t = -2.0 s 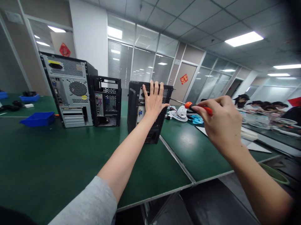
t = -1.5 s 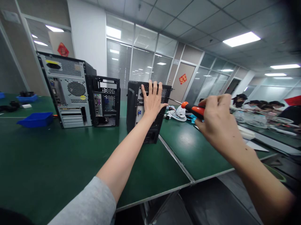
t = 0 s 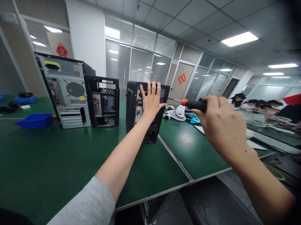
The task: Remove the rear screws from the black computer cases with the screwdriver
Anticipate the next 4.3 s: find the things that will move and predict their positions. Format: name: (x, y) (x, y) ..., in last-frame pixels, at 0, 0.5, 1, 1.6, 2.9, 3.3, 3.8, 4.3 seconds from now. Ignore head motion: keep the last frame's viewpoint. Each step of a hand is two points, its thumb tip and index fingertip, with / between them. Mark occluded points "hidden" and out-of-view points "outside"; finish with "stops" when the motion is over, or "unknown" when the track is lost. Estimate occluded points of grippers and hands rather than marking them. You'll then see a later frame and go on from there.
right hand: (195, 108)/(203, 103) (192, 108)/(203, 104) (190, 106)/(203, 107) (193, 106)/(203, 107) (199, 111)/(207, 108) (192, 112)/(208, 109) (191, 110)/(209, 110) (189, 111)/(210, 111)

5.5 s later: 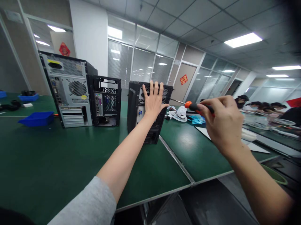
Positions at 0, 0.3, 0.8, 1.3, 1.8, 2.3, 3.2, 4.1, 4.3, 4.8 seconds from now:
right hand: (197, 106)/(199, 105) (196, 109)/(193, 108) (191, 115)/(191, 109) (199, 119)/(195, 107) (198, 112)/(198, 105) (196, 112)/(202, 105) (196, 106)/(207, 109) (198, 112)/(197, 103) (204, 117)/(201, 102) (199, 111)/(204, 108)

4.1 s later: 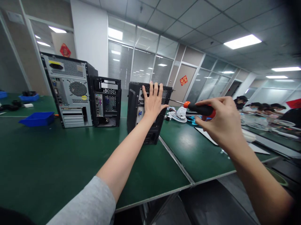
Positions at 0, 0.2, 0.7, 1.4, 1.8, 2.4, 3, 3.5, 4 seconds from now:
right hand: (197, 113)/(196, 104) (202, 117)/(199, 103) (197, 112)/(202, 109) (193, 115)/(205, 108) (194, 112)/(208, 112) (199, 105)/(211, 115) (205, 104)/(210, 117) (202, 104)/(199, 104) (193, 111)/(199, 102)

